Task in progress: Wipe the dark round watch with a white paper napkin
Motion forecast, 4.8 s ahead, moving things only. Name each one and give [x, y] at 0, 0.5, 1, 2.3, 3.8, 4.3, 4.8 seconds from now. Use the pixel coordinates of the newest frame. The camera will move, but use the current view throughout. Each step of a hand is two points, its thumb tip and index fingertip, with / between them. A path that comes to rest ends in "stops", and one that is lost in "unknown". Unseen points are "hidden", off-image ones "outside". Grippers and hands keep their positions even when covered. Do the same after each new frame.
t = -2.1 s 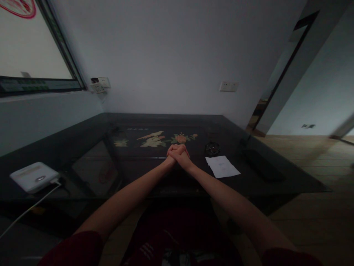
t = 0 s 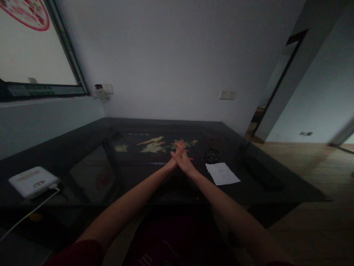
dark round glass ashtray: [212, 155] [212, 155] [212, 156] [201, 153] [156, 148] [157, 148] [159, 151]
white paper napkin: [222, 174] [222, 174] [221, 175] [156, 166] [152, 164] [153, 165] [155, 170]
right hand: [171, 153]/[174, 143] [212, 141]/[212, 138] [208, 150]/[208, 145] [198, 160]/[199, 146] [155, 153]/[157, 144] [153, 154]/[158, 143] [156, 157]/[160, 145]

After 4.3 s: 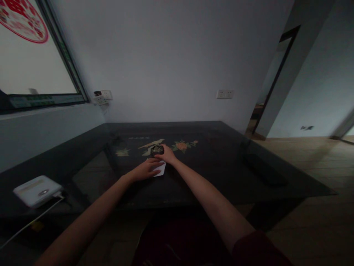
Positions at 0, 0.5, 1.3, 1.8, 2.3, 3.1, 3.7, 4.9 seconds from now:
left hand: [160, 171]/[164, 164] [162, 175]/[167, 168] [188, 180]/[185, 182] [192, 182]/[189, 184] stops
right hand: [155, 157]/[159, 145] [158, 159]/[161, 147] [183, 163]/[189, 170] [182, 167]/[188, 173] stops

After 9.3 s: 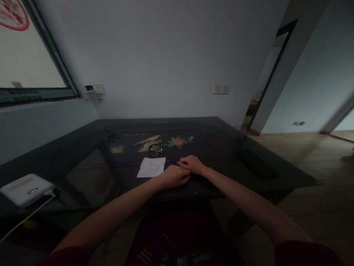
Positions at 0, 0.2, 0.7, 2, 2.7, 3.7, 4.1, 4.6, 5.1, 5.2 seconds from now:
dark round glass ashtray: [155, 151] [155, 151] [155, 151] [155, 151] hidden [169, 151] [173, 153] [173, 152] [174, 151] [176, 148]
white paper napkin: [152, 167] [152, 167] [152, 167] [152, 167] [152, 167] [178, 166] [185, 171] stops
right hand: [178, 163]/[183, 169] [178, 163]/[183, 169] [178, 163]/[183, 169] [180, 164]/[182, 169] [165, 164]/[162, 159] [185, 159]/[186, 163] [183, 153]/[182, 152] [173, 161]/[172, 149] [173, 159]/[174, 147] [173, 156]/[176, 144]

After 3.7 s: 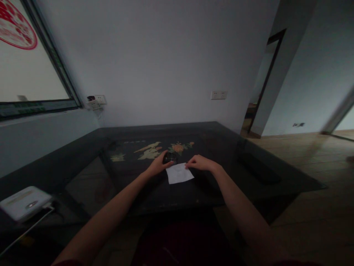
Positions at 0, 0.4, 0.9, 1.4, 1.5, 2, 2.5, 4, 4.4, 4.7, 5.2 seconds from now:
dark round glass ashtray: [170, 158] [174, 159] [174, 159] [175, 157] [176, 155] [178, 150] [174, 151] [172, 154] [172, 155] [172, 156] [173, 153]
white paper napkin: [179, 173] [186, 178] [186, 178] [186, 178] [186, 178] [186, 178] [186, 178] [181, 146] [173, 150] [173, 152] [174, 154]
left hand: [172, 162]/[169, 151] [175, 163]/[173, 151] [178, 172]/[178, 174] [177, 169]/[177, 172] [174, 162]/[174, 165] [170, 147]/[179, 148] [167, 149]/[174, 148] [164, 151]/[171, 151] stops
right hand: [185, 166]/[187, 169] [183, 160]/[183, 158] [174, 168]/[172, 155] [174, 166]/[174, 153] [173, 163]/[176, 150] [174, 161]/[178, 142] [181, 159]/[184, 142] [187, 146]/[184, 145] [175, 160]/[169, 160] [176, 163]/[168, 158] [174, 162]/[169, 157]

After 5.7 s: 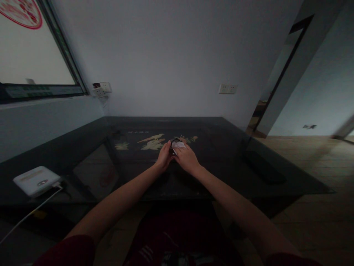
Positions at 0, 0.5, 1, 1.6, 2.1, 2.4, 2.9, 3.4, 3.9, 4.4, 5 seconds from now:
right hand: [173, 156]/[172, 148] [173, 147]/[171, 146] [169, 160]/[172, 155] [167, 159]/[172, 150] [181, 139]/[172, 147] [169, 153]/[170, 152] [172, 158]/[173, 145] [168, 153]/[171, 153] [175, 145]/[172, 150] [176, 157]/[174, 150] [172, 150]/[173, 148]

